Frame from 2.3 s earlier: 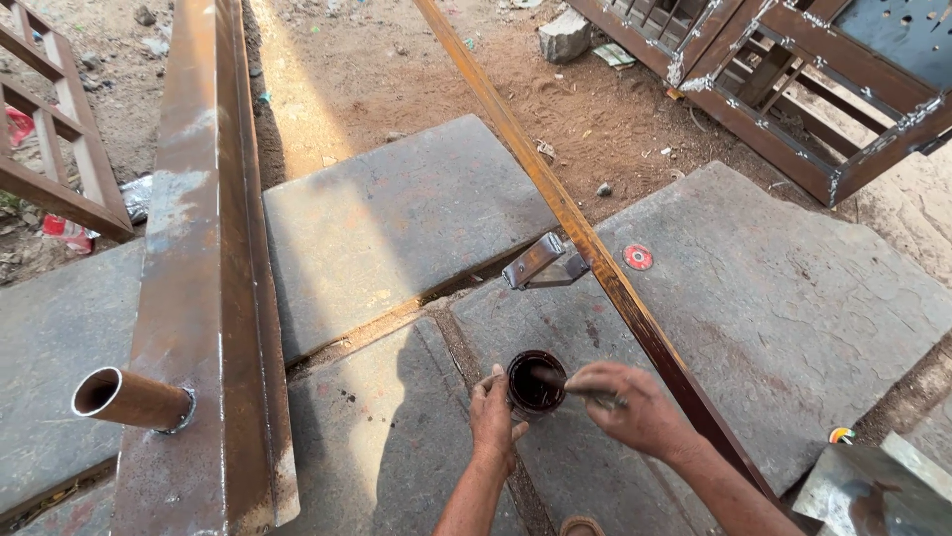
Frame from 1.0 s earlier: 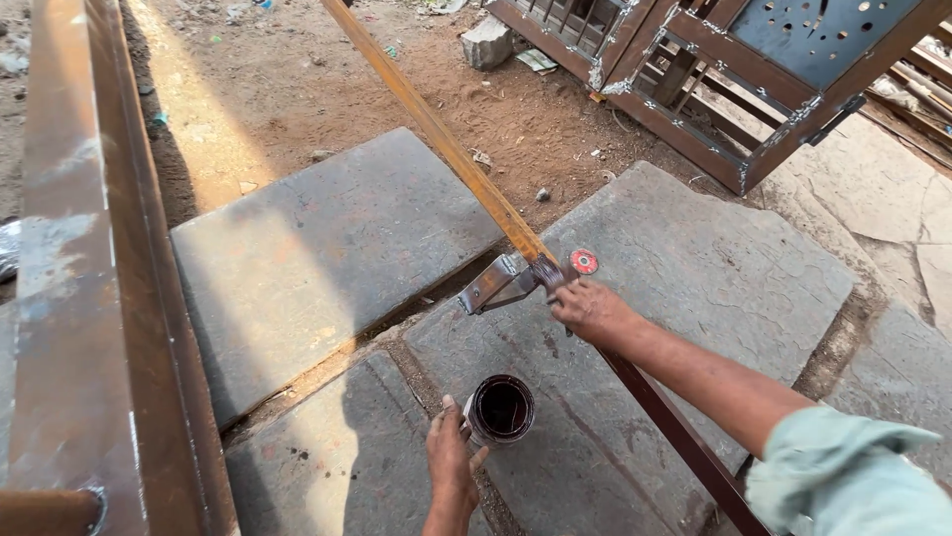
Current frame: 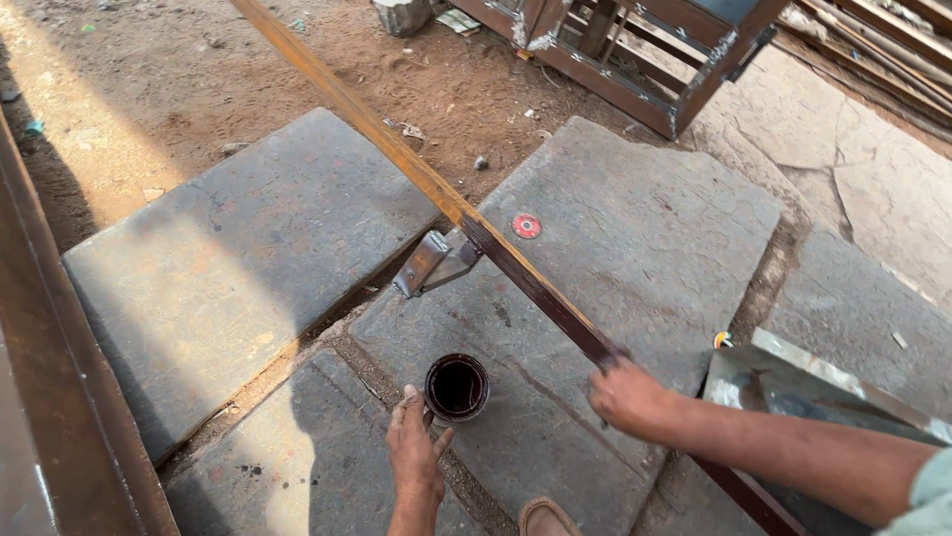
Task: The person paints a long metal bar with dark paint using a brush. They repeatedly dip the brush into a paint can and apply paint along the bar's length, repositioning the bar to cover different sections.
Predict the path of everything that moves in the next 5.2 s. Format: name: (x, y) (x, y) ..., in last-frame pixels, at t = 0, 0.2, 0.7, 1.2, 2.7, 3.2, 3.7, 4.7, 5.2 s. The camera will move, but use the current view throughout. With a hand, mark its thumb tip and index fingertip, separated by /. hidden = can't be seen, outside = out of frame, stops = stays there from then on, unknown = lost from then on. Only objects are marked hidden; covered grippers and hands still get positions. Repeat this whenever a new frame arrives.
paintbrush with dark handle: (610, 369) (585, 348) (519, 291) (609, 293) (551, 262) (599, 318) (659, 353) (487, 243) (475, 251)
small open can of dark paint: (457, 387) (454, 387) (452, 389) (448, 390) (439, 398) (443, 393) (437, 390) (455, 393) (455, 392)
left hand: (408, 389)/(415, 396) (407, 390)/(410, 397) (397, 393)/(406, 395) (409, 391)/(403, 402) (391, 396)/(399, 406) (398, 396)/(402, 407) (390, 399)/(400, 406) (409, 398)/(412, 411) (409, 398)/(411, 413)
right hand: (605, 402)/(606, 395) (614, 409)/(615, 406) (528, 324)/(522, 318) (599, 288)/(600, 285) (543, 251)/(557, 258) (620, 302)/(612, 310) (651, 353)/(670, 360) (487, 256)/(482, 245) (485, 245)/(475, 241)

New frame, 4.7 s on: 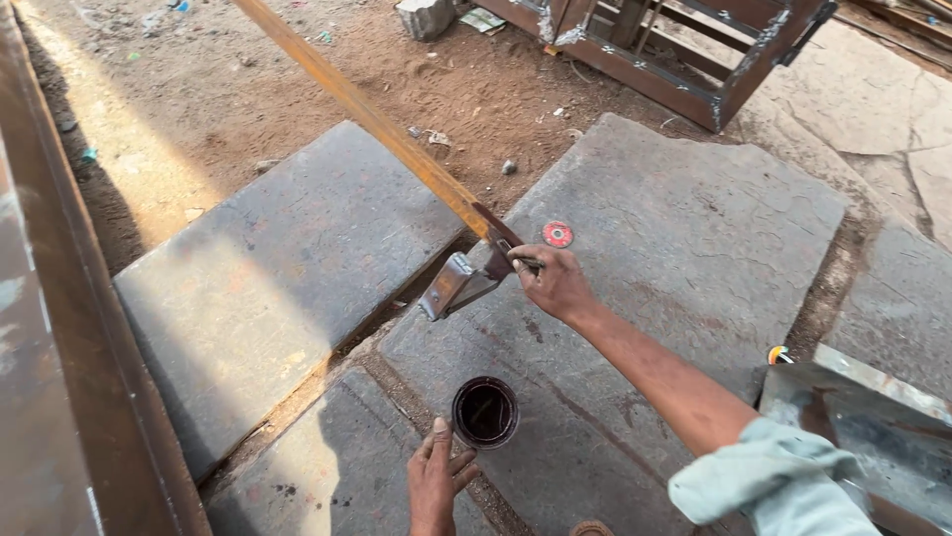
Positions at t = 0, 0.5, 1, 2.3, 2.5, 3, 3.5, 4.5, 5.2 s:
paintbrush with dark handle: (515, 258) (503, 266) (490, 290) (512, 263) (484, 286) (511, 278) (514, 299) (521, 313) (465, 302)
left hand: (438, 419)/(442, 429) (438, 420)/(441, 432) (435, 420)/(441, 430) (443, 423)/(444, 430) (439, 406)/(445, 415) (451, 411)/(459, 416) (452, 411)/(460, 418) (444, 419)/(453, 430) (459, 418)/(465, 425)
right hand: (515, 271)/(509, 260) (513, 260)/(502, 255) (497, 297)/(487, 290) (509, 276)/(500, 275) (500, 286)/(494, 278) (513, 277)/(500, 277) (526, 316)/(514, 309) (522, 329)/(520, 334) (463, 321)/(460, 304)

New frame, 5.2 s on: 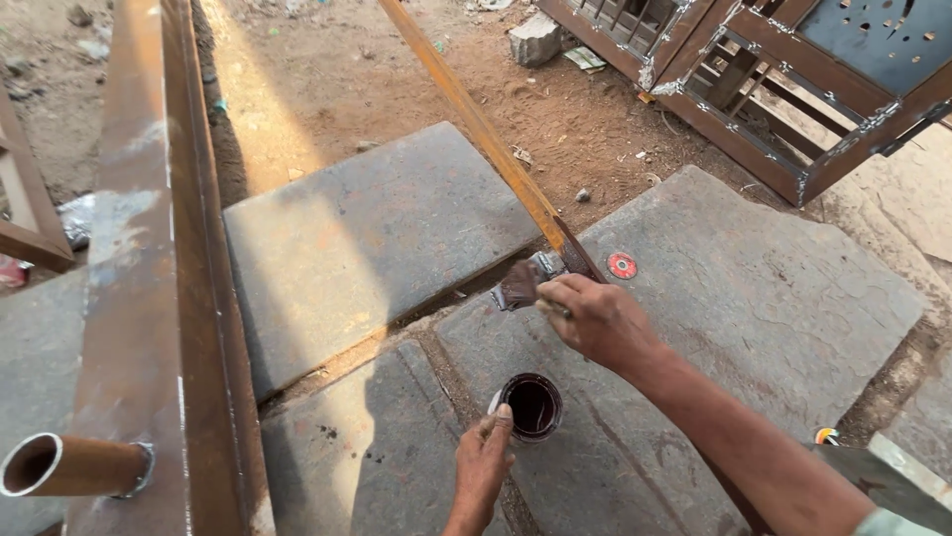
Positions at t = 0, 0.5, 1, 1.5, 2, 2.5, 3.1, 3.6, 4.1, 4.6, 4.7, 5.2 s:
paintbrush with dark handle: (541, 296) (521, 301) (522, 310) (576, 279) (617, 261) (548, 302) (580, 363) (533, 399) (534, 392) (578, 386) (574, 398) (596, 407)
left hand: (503, 407)/(501, 419) (501, 405)/(499, 415) (504, 405)/(497, 415) (499, 407)/(496, 421) (497, 407)/(495, 422) (497, 407)/(495, 423) (496, 406)/(495, 421) (494, 404)/(500, 423) (498, 407)/(502, 423) (496, 407)/(493, 423) (495, 406)/(491, 422) (487, 398)/(482, 409)
right hand: (536, 313)/(536, 298) (511, 309)/(513, 296) (529, 345)/(513, 329) (573, 310)/(565, 292) (612, 271)/(608, 260) (558, 338)/(549, 323) (591, 367)/(583, 354) (533, 409)/(532, 394) (531, 387)/(537, 380) (590, 397)/(583, 387) (589, 413)/(579, 402) (617, 420)/(606, 413)

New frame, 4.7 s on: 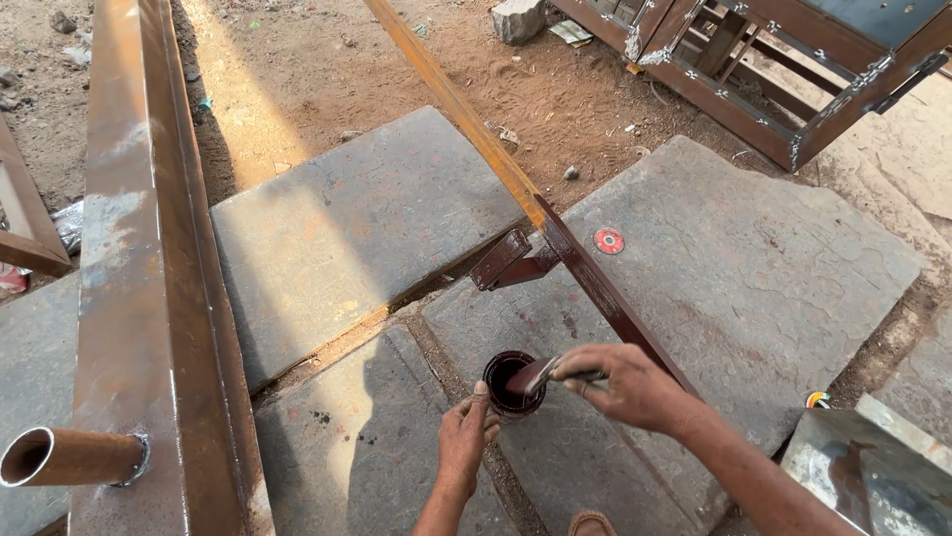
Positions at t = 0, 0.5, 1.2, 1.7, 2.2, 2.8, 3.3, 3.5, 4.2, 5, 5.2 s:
paintbrush with dark handle: (553, 372) (576, 381) (549, 294) (590, 256) (568, 246) (508, 292) (535, 279) (592, 267) (584, 277) (560, 260) (552, 258)
left hand: (481, 385)/(482, 401) (473, 377)/(472, 389) (457, 358)/(459, 371) (461, 357)/(463, 372) (465, 358)/(464, 375) (461, 358)/(466, 370) (467, 361)/(469, 371) (462, 363)/(460, 378) (458, 367)/(452, 384) stops
right hand: (568, 386)/(559, 376) (597, 392)/(587, 385) (577, 307)/(569, 297) (615, 279)/(609, 268) (588, 269)/(582, 255) (519, 337)/(508, 316) (558, 316)/(549, 298) (607, 291)/(602, 281) (596, 292)/(588, 284) (585, 267)/(579, 259) (578, 263)/(572, 255)

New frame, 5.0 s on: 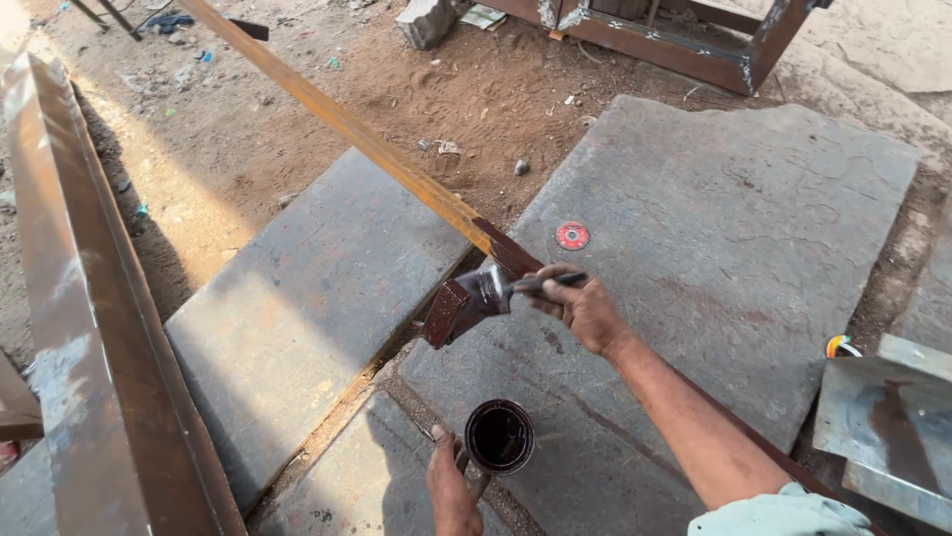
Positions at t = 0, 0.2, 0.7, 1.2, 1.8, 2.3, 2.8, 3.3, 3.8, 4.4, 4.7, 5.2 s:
paintbrush with dark handle: (513, 287) (503, 291) (493, 312) (507, 293) (510, 302) (483, 323) (543, 243) (679, 318) (431, 196) (495, 250) (427, 198) (504, 226)
small open can of dark paint: (498, 436) (497, 437) (498, 435) (498, 433) (500, 429) (500, 429) (505, 433) (502, 431) (510, 432) (521, 432) stops
left hand: (436, 430)/(448, 439) (440, 429)/(456, 438) (444, 429)/(455, 438) (444, 427)/(453, 438) (447, 429)/(455, 436) (445, 432)/(454, 438) (451, 427)/(466, 432) (461, 426)/(466, 431) (456, 423)/(488, 432) (473, 412)/(496, 422) (462, 413)/(497, 420) (469, 412)/(503, 429)
right hand: (541, 288)/(533, 281) (531, 288)/(522, 282) (520, 300)/(511, 295) (542, 281)/(532, 273) (542, 305)/(531, 299) (500, 336)/(490, 325) (557, 249)/(548, 243) (686, 318)/(676, 315) (451, 213)/(434, 222) (502, 250)/(497, 248) (432, 200)/(424, 200) (516, 225)/(518, 217)

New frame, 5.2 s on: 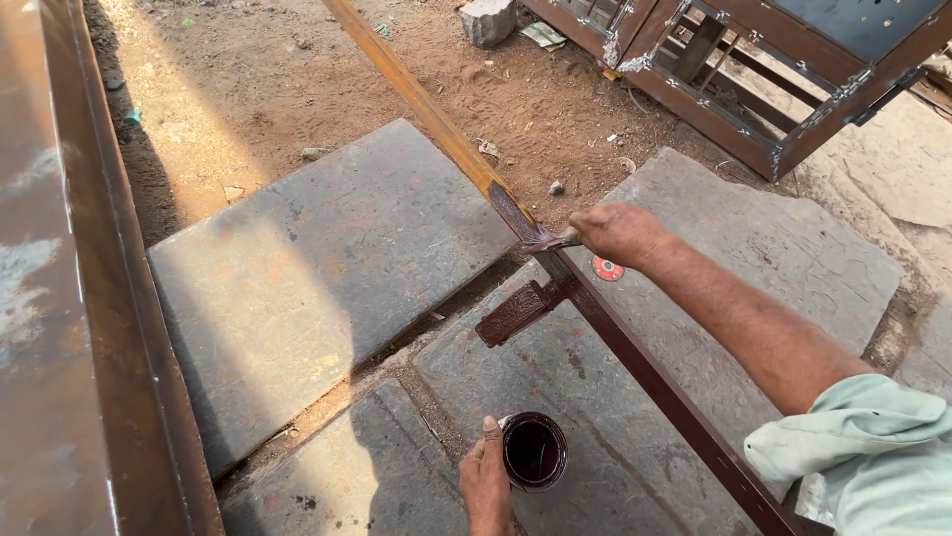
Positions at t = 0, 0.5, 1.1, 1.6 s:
paintbrush with dark handle: (562, 240) (529, 198) (555, 254) (548, 250)
right hand: (577, 242)/(578, 234) (549, 206)/(548, 202) (541, 228)/(556, 235) (563, 257)/(568, 260)

